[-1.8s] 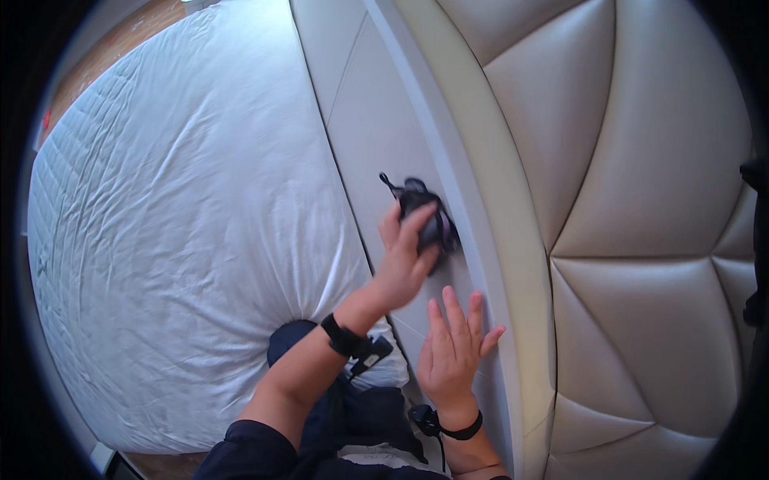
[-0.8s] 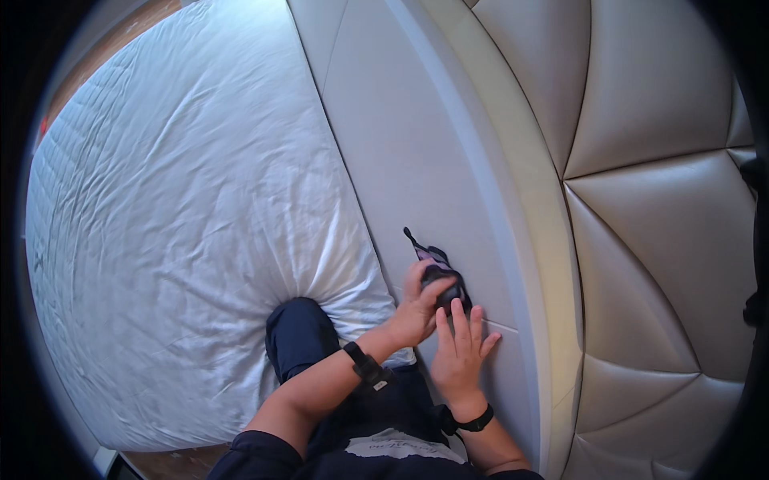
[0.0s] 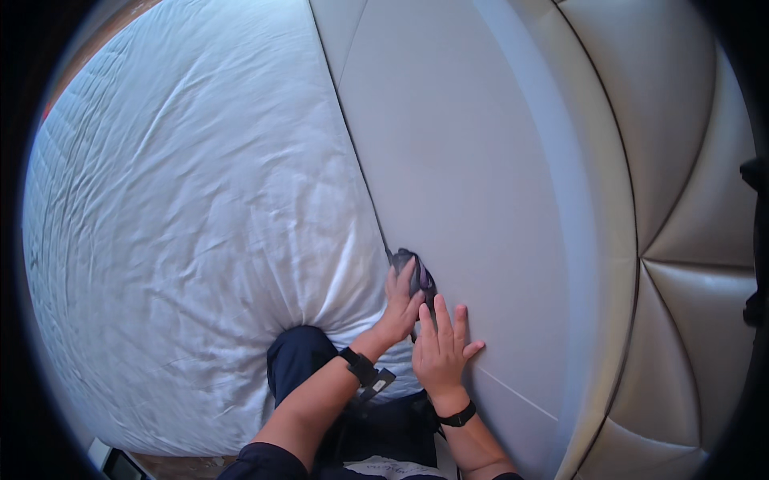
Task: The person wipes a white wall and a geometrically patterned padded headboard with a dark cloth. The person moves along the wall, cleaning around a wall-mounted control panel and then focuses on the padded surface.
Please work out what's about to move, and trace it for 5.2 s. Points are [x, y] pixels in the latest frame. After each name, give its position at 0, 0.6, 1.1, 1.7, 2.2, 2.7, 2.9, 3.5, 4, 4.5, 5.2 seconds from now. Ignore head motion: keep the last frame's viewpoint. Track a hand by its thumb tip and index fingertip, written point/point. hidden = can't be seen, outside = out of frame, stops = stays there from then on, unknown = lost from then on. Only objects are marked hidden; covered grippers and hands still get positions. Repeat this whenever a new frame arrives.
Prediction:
dark gray and purple cloth: [415, 276] [420, 169] [387, 98] [387, 172] [399, 247] [419, 253] [457, 257] [547, 267] [541, 281] [686, 379] [730, 371]
left hand: [420, 295]/[410, 260] [422, 201]/[428, 156] [389, 115]/[389, 79] [392, 182]/[385, 153] [408, 261]/[395, 236] [408, 259]/[417, 242] [434, 265]/[446, 242] [541, 282]/[552, 233] [555, 284]/[548, 251] [658, 401]/[694, 363] [712, 374]/[735, 351]
right hand: [429, 331]/[428, 306] [420, 262]/[415, 229] [413, 234]/[400, 212] [415, 266]/[401, 247] [408, 278]/[398, 260] [414, 290]/[419, 262] [438, 303]/[452, 274] [502, 302]/[585, 265] [516, 295]/[564, 261] [651, 402]/[696, 392] unknown

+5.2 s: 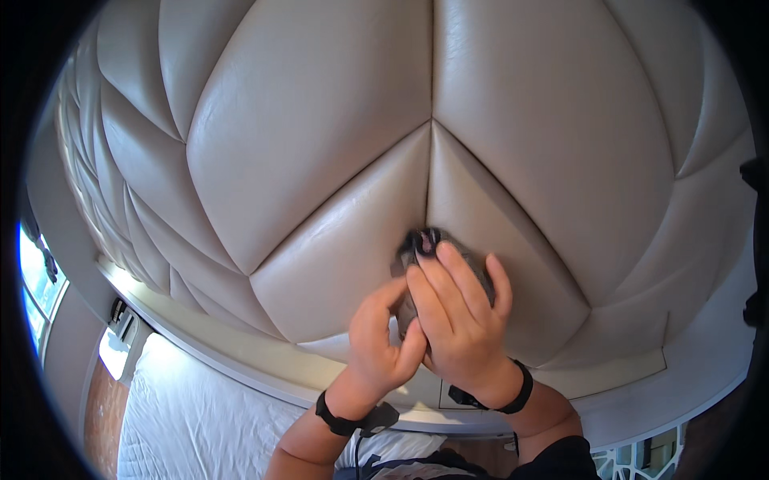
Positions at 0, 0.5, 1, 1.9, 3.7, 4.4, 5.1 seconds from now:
dark gray and purple cloth: [435, 276] [426, 305] [498, 288] [546, 338] [651, 300] [722, 242] [685, 297]
left hand: [416, 319]/[404, 278] [424, 351]/[411, 316] [485, 344]/[489, 312] [542, 367]/[554, 352] [646, 330]/[654, 302] [713, 274]/[724, 247] [677, 326]/[691, 304]
right hand: [417, 308]/[414, 275] [426, 339]/[418, 313] [487, 322]/[500, 292] [536, 363]/[545, 345] [641, 322]/[657, 290] [717, 262]/[727, 232] [685, 309]/[691, 289]

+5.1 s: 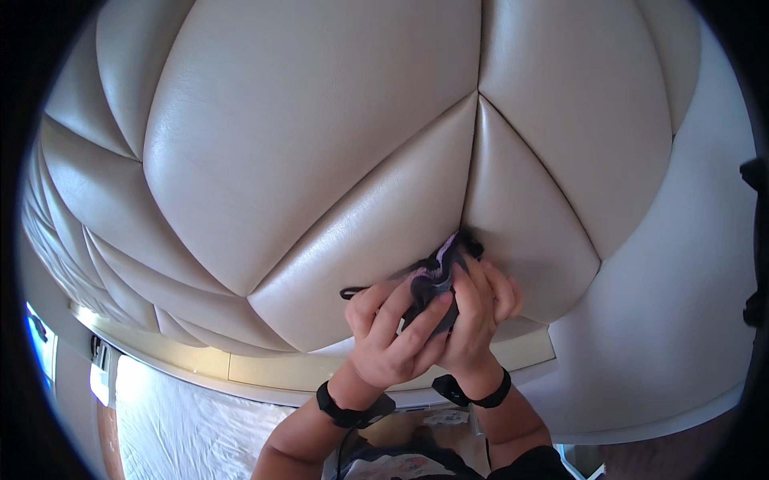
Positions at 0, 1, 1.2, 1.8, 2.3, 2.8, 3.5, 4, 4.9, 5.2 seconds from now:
dark gray and purple cloth: [436, 282] [386, 334] [366, 343] [340, 357] [400, 267] [337, 298] [288, 322] [309, 344] [463, 186] [506, 208]
left hand: [441, 328]/[444, 296] [382, 368]/[381, 346] [363, 375]/[359, 354] [340, 383]/[332, 364] [408, 323]/[408, 301] [345, 339]/[325, 324] [300, 357]/[280, 341] [313, 371]/[304, 357] [466, 262]/[475, 215] [506, 273]/[524, 231]
right hand: [438, 305]/[453, 267] [384, 353]/[386, 332] [365, 362]/[365, 341] [342, 375]/[338, 351] [399, 292]/[428, 251] [329, 322]/[326, 297] [282, 341]/[274, 321] [309, 361]/[295, 345] [447, 232]/[483, 161] [494, 243]/[539, 186]

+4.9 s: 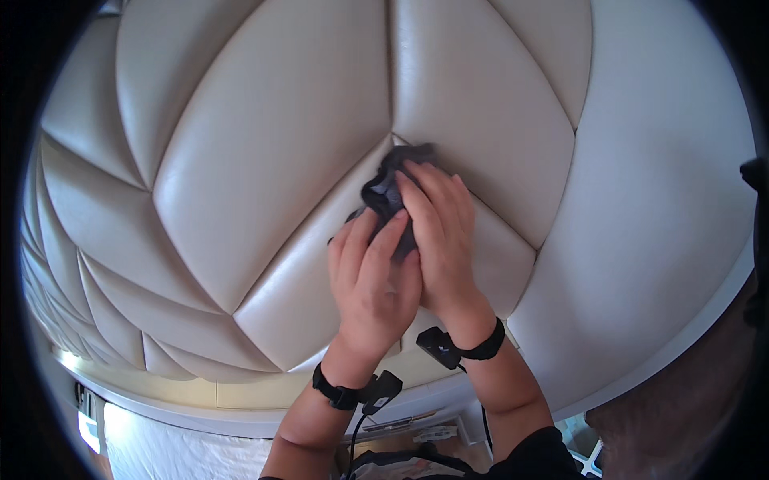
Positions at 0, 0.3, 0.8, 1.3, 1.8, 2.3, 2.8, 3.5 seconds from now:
dark gray and purple cloth: [392, 198] [429, 211] [498, 254] [514, 287] [496, 318] [458, 295] [402, 220] [414, 293]
left hand: [404, 255]/[401, 216] [440, 263]/[444, 225] [498, 293]/[511, 268] [505, 319]/[522, 302] [483, 341]/[497, 329] [437, 329]/[448, 315] [404, 287]/[396, 260] [408, 335]/[402, 316]
right hand: [387, 235]/[402, 178] [425, 240]/[450, 190] [492, 267]/[512, 243] [506, 293]/[515, 284] [482, 324]/[501, 313] [436, 310]/[459, 290] [403, 254]/[393, 216] [404, 313]/[398, 295]

